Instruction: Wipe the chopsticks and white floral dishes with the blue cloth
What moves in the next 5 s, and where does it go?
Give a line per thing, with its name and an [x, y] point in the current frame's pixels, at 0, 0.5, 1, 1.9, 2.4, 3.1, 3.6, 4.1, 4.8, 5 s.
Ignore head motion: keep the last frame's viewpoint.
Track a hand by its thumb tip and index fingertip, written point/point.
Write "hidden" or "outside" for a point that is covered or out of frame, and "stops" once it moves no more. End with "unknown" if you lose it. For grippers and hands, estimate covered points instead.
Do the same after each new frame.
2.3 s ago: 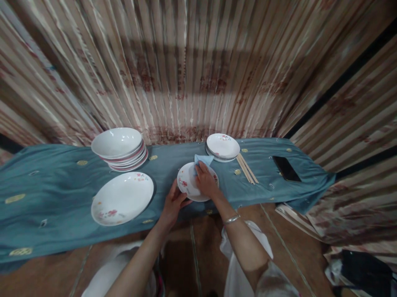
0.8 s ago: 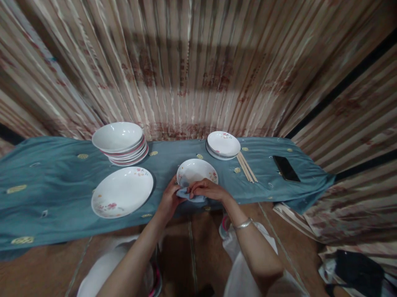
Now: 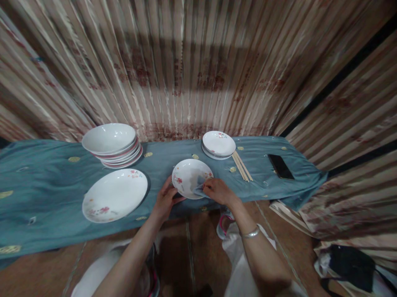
blue cloth: [201, 185] [202, 166] [192, 163] [181, 184] [200, 181] [196, 167] [187, 181] [192, 171] [199, 159] [189, 157]
right hand: [204, 188]/[202, 193] [203, 179]/[199, 175] [190, 175]/[185, 168] [189, 195]/[182, 197] [202, 188]/[198, 192] [195, 181]/[188, 174] [191, 194]/[182, 195] unknown

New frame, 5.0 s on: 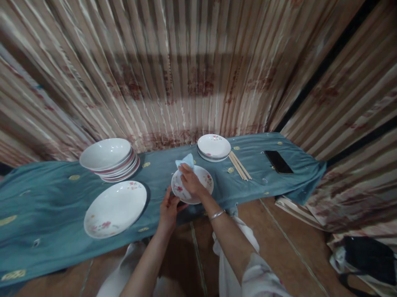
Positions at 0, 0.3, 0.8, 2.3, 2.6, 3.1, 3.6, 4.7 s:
small white floral dish: [192, 184] [193, 184] [192, 184] [194, 179] [202, 179] [194, 182] [185, 186] [187, 182]
blue cloth: [185, 163] [175, 174] [182, 194] [218, 169] [223, 165] [192, 164] [197, 165] [179, 170]
left hand: [181, 195]/[173, 185] [179, 195]/[173, 184] [181, 196]/[174, 184] [201, 191]/[199, 189] [192, 181]/[190, 179] [175, 181]/[181, 177] [169, 185]/[177, 180] [158, 185]/[171, 182]
right hand: [183, 177]/[176, 168] [175, 187]/[166, 180] [190, 201]/[181, 201] [227, 168]/[221, 163] [227, 166]/[220, 157] [185, 183]/[179, 169] [192, 180]/[191, 165] [171, 196]/[165, 182]

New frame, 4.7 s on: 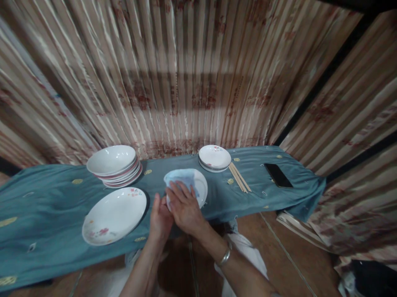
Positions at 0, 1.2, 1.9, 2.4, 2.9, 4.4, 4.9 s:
small white floral dish: [187, 191] [180, 197] [171, 192] [174, 188] [173, 192] [182, 195] [182, 195]
blue cloth: [181, 179] [198, 188] [183, 184] [169, 179] [183, 168] [177, 197] [171, 185]
left hand: [160, 193]/[172, 190] [164, 196]/[168, 191] [163, 193]/[165, 190] [163, 195]/[164, 191] [161, 193]/[167, 191] [162, 196]/[168, 193] [163, 195]/[171, 187]
right hand: [171, 204]/[166, 190] [190, 202]/[191, 188] [173, 201]/[175, 183] [161, 202]/[155, 187] [180, 177]/[177, 166] [174, 219]/[165, 207] [166, 196]/[163, 187]

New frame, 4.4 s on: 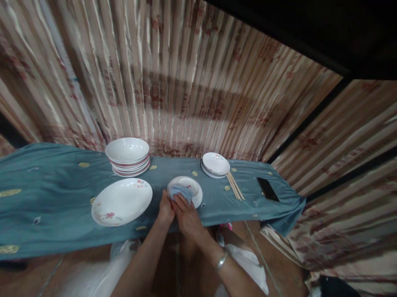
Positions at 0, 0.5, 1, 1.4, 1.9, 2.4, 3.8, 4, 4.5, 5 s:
blue cloth: [182, 193] [177, 181] [196, 187] [188, 194] [173, 185] hidden [176, 190] [170, 186] [183, 179] [198, 188]
right hand: [177, 212]/[170, 200] [171, 191]/[169, 182] [188, 197]/[190, 185] [182, 210]/[179, 197] [168, 193]/[165, 192] unknown

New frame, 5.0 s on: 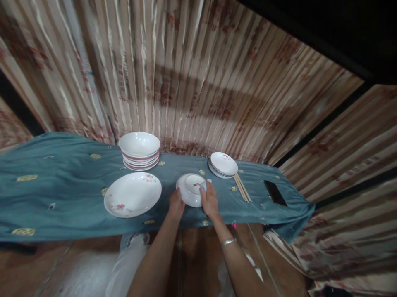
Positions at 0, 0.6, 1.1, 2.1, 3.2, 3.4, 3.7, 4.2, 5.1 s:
blue cloth: [206, 186] [198, 207] [188, 193] [186, 173] [204, 199] [199, 205] [184, 191] [177, 180] [204, 188]
left hand: [181, 188]/[182, 185] [180, 188]/[182, 185] [175, 186]/[182, 185] [177, 185]/[181, 179] [173, 186]/[180, 180] [173, 186]/[181, 180] [172, 187]/[181, 182] [172, 186]/[180, 178] [178, 186]/[180, 181]
right hand: [202, 189]/[206, 181] [192, 220]/[195, 203] [187, 211]/[179, 197] [183, 176]/[182, 173] [199, 208]/[204, 195] [201, 214]/[198, 198] [183, 202]/[177, 191] [177, 181]/[175, 178] [203, 191]/[207, 184]

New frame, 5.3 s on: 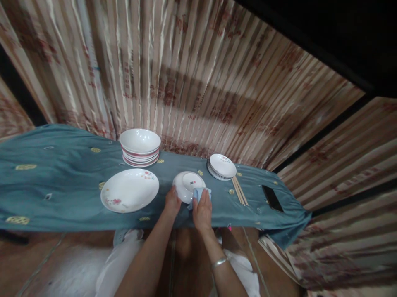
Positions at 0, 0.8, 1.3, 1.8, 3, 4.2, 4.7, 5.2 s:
small white floral dish: [189, 187] [191, 186] [196, 183] [201, 178] [198, 187] [202, 186] stops
blue cloth: [199, 196] [187, 191] [204, 187] [207, 193] hidden [188, 180] [196, 198] [212, 187]
left hand: [176, 185]/[179, 181] [184, 185]/[185, 183] [195, 181]/[193, 179] [204, 191]/[207, 186] [186, 192]/[182, 184] [194, 192]/[186, 185] [195, 193]/[186, 185] [195, 193]/[184, 181]
right hand: [196, 199]/[204, 190] [187, 199]/[187, 186] [204, 184]/[202, 177] [211, 184]/[199, 184] unknown

